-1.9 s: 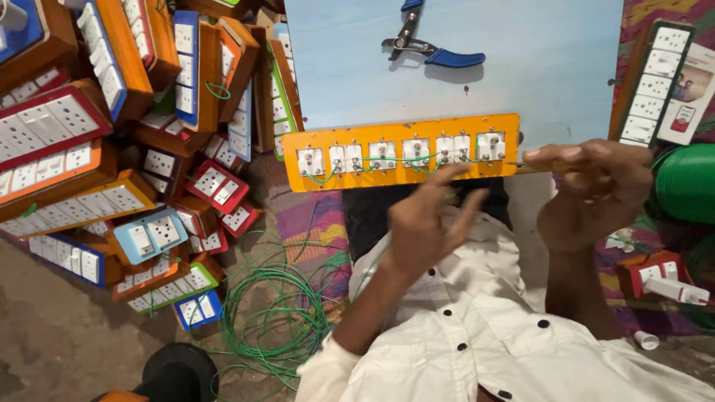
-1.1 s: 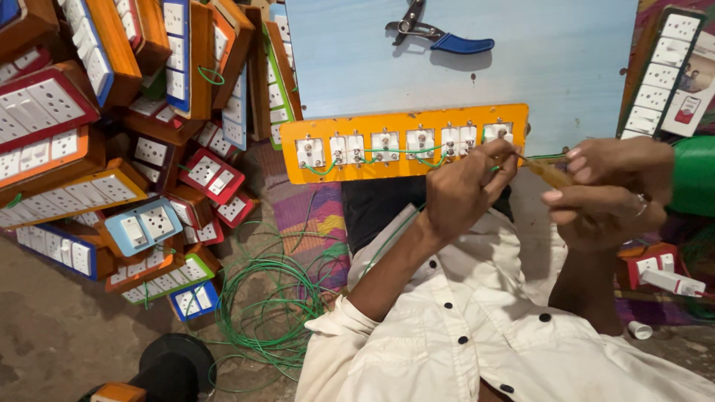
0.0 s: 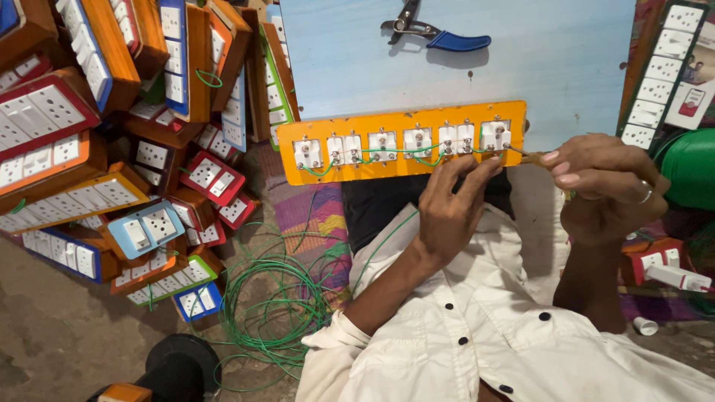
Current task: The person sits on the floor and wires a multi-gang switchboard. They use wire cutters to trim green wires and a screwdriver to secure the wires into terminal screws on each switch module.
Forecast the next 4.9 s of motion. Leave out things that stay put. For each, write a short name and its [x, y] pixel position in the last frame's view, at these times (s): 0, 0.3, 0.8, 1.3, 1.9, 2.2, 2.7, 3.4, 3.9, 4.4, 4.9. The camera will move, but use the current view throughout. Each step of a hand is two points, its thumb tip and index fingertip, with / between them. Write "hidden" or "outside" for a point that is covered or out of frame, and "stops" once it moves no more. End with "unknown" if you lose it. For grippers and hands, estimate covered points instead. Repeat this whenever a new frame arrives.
yellow-handled screwdriver: [542, 159] [542, 157] [545, 157] [541, 160] [579, 140] [450, 92] [433, 110] stops
blue-handled wire cutters: [428, 32] [428, 32] [428, 32] [428, 32] [428, 32] [428, 32] [526, 2] [439, 204] [453, 220] [506, 217] [531, 183]
coiled green wire: [275, 305] [275, 307] [274, 308] [271, 311] [277, 316] [275, 313] [275, 312] [271, 324] [267, 321] [250, 337] [267, 321]
left hand: [483, 179]/[493, 157] [494, 161]/[486, 146] [507, 159]/[508, 142] [505, 162]/[508, 143] [519, 154]/[501, 137] [515, 164]/[507, 145] [511, 167]/[518, 143] [422, 185]/[415, 177] [422, 220]/[419, 202] [434, 200]/[413, 211] [497, 153]/[473, 150]
right hand: [568, 172]/[568, 175] [557, 171]/[569, 154] [547, 177]/[584, 152] [543, 186]/[570, 163] [589, 134]/[641, 113] [471, 75]/[490, 52] [504, 12]/[526, 6] [426, 210]/[427, 207] [440, 215]/[455, 198] [478, 210]/[490, 198] [509, 178]/[532, 137]

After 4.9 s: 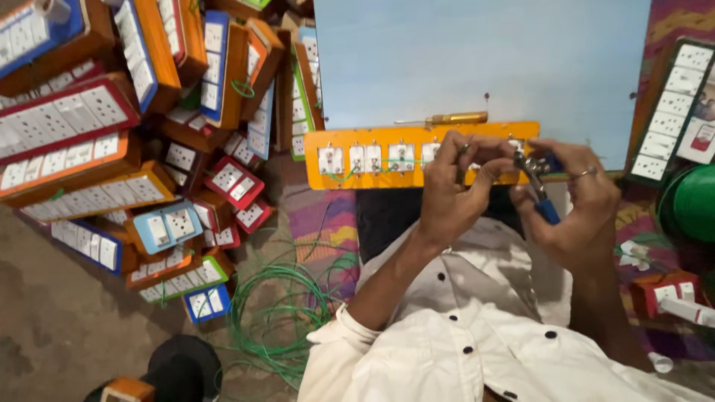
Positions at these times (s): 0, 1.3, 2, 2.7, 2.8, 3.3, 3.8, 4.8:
yellow-handled screwdriver: [447, 118] [450, 121] [504, 140] [493, 204] [490, 203] [482, 192] [480, 192] [481, 166]
blue-handled wire cutters: [536, 184] [460, 58] stops
coiled green wire: [281, 313] [272, 322] [268, 320] [275, 312] stops
left hand: [505, 160]/[482, 157] [459, 173]/[432, 186] [444, 169]/[430, 169] [409, 193]/[409, 188] [410, 191]/[413, 178] [421, 195]/[422, 177] [420, 195]/[428, 168] [453, 176]/[445, 159]
right hand: [516, 183]/[537, 145] [467, 113]/[476, 102] [526, 153]/[552, 113] [460, 179]/[466, 170] [458, 179]/[463, 170] [450, 170]/[457, 159] [451, 171]/[458, 160] [497, 173]/[509, 155]

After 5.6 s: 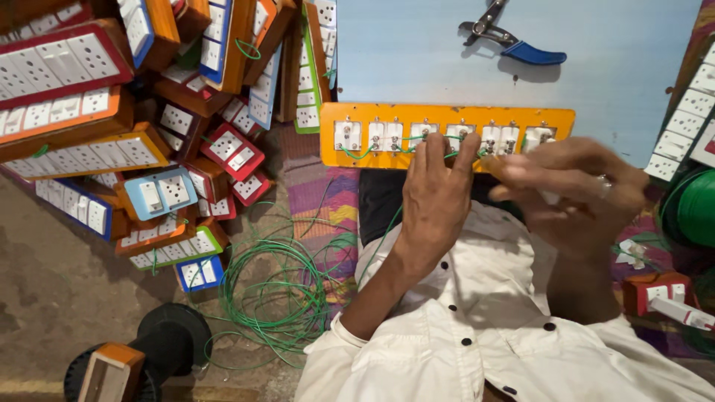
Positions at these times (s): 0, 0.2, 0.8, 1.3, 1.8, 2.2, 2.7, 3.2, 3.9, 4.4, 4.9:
yellow-handled screwdriver: [494, 164] [491, 162] [480, 162] [493, 156] [530, 156] [563, 155] [439, 96] stops
blue-handled wire cutters: [500, 38] [500, 38] [500, 38] [500, 38] [500, 38] [500, 38] [514, 5] [494, 196] [447, 195] [460, 208] [490, 177]
coiled green wire: [275, 288] [272, 292] [263, 294] [245, 314] [249, 304] [252, 302] [258, 306] [268, 301] [266, 300] [270, 292] [272, 288]
left hand: [459, 169]/[471, 133] [459, 170]/[471, 134] [463, 163]/[468, 141] [515, 172]/[496, 161] [478, 169]/[504, 161] [474, 161]/[485, 143] [409, 177]/[397, 165] [412, 161]/[409, 143] [424, 176]/[418, 165] [448, 212]/[421, 221] [448, 157]/[431, 156]
right hand: [499, 183]/[507, 168] [512, 178]/[516, 169] [493, 180]/[502, 169] [514, 178]/[503, 156] [496, 194]/[520, 171] [542, 139]/[584, 120] [490, 59]/outside [495, 208]/[467, 197] [429, 203]/[435, 183] [445, 214]/[457, 196] [481, 187]/[504, 149]

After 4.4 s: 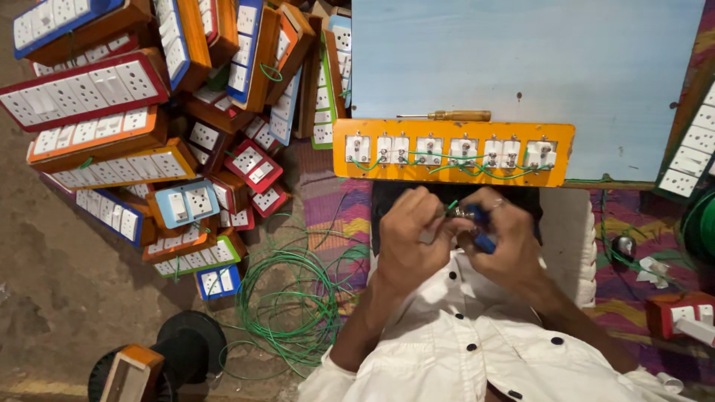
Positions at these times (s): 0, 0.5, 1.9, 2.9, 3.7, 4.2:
yellow-handled screwdriver: [450, 115] [450, 115] [450, 115] [517, 166] [599, 176] [536, 203]
blue-handled wire cutters: [474, 220] [503, 190] [515, 44] stops
orange multi-gang switchboard panel: [452, 152] [452, 152] [462, 150] [503, 152] stops
coiled green wire: [288, 298] [291, 294] [291, 295] [294, 291] [290, 296] [300, 289]
left hand: [462, 224]/[435, 232] [461, 170]/[445, 169] [442, 156]/[420, 147] [490, 172]/[483, 159] [504, 161]/[476, 162] [458, 183]/[460, 173]
right hand: [459, 226]/[471, 209] [495, 199]/[517, 162] [485, 111]/[483, 87] [513, 192]/[544, 168] [531, 178]/[545, 167] [502, 173]/[509, 168]

